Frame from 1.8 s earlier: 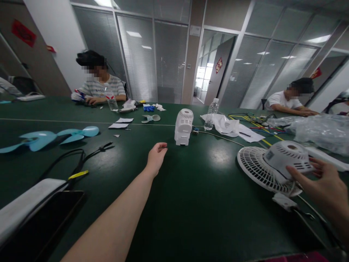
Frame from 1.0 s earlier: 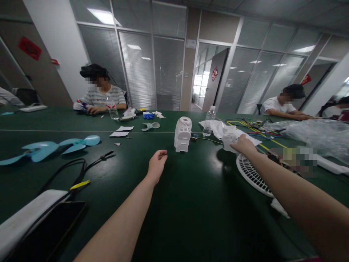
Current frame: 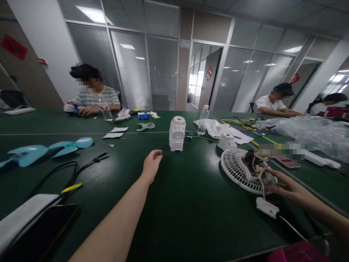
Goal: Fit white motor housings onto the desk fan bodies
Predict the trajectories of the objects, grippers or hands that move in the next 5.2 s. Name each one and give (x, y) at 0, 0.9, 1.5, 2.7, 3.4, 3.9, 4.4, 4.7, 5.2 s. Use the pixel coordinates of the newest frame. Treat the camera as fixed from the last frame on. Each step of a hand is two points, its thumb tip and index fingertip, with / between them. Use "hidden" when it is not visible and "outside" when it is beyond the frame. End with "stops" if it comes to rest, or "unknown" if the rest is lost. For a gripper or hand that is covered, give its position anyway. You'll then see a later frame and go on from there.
desk fan body with white grille and motor: (224, 170) (181, 172) (182, 172) (182, 174) (191, 173) stops
white vented motor housing: (177, 130) (177, 130) (178, 129) (189, 148) (187, 156) stops
left hand: (162, 155)/(162, 151) (166, 156)/(167, 150) (166, 156)/(167, 151) (166, 154)/(165, 149) (190, 176)/(174, 139) (186, 177)/(173, 141) (186, 181)/(174, 142) stops

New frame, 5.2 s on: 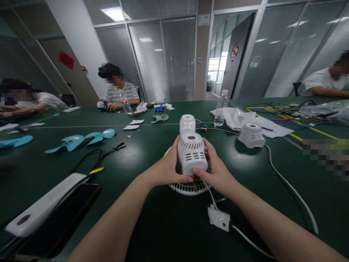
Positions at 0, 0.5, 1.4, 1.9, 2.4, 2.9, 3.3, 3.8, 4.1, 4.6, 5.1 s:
right hand: (192, 169)/(203, 137) (192, 174)/(203, 135) (202, 181)/(203, 137) (199, 179)/(202, 136) (195, 181)/(202, 136) (196, 177)/(203, 135) stops

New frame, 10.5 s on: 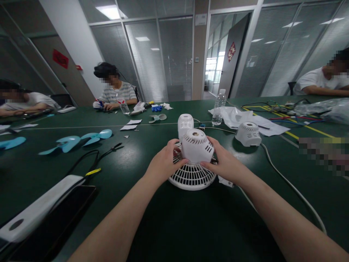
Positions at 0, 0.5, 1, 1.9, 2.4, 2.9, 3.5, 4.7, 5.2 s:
desk fan body with white grille and motor: (193, 167) (193, 169) (192, 169) (191, 169) (191, 169) (192, 163) (190, 164) (201, 164) (201, 165)
white vented motor housing: (197, 146) (199, 149) (198, 149) (198, 150) (197, 151) (196, 147) (188, 152) (194, 151) (195, 149)
left hand: (187, 160)/(180, 141) (191, 163)/(186, 147) (189, 162)/(185, 146) (187, 162)/(187, 150) (191, 168)/(186, 147) (186, 159)/(182, 146) (176, 156)/(179, 145) (180, 165)/(186, 144) (197, 173)/(184, 145)
right hand: (203, 163)/(205, 136) (207, 165)/(206, 138) (208, 167)/(205, 139) (207, 171)/(204, 142) (206, 169)/(204, 141) (202, 167)/(205, 140) (203, 172)/(198, 138) (217, 151)/(212, 135) (207, 161)/(205, 133)

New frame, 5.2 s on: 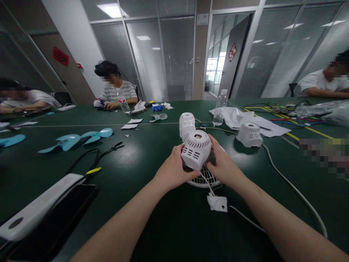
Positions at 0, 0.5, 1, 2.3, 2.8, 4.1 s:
left hand: (198, 173)/(186, 145) (198, 170)/(184, 142) (198, 169)/(181, 142) (191, 172)/(181, 139) (189, 174)/(181, 136) (198, 172)/(188, 145)
right hand: (209, 161)/(207, 133) (210, 159)/(209, 135) (204, 163)/(206, 136) (201, 165)/(206, 134) (206, 163)/(207, 132) (207, 160)/(207, 133)

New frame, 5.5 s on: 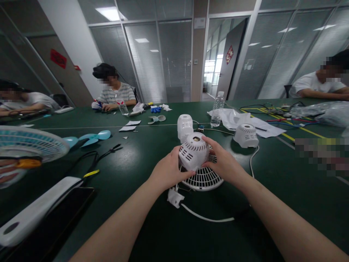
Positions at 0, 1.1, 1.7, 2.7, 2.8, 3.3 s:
left hand: (194, 172)/(184, 148) (194, 172)/(183, 147) (193, 172)/(183, 148) (192, 171)/(182, 152) (192, 172)/(182, 152) (190, 169)/(183, 156)
right hand: (206, 163)/(202, 137) (204, 163)/(204, 133) (202, 161)/(202, 142) (201, 161)/(202, 144) (201, 161)/(204, 144) (204, 158)/(205, 147)

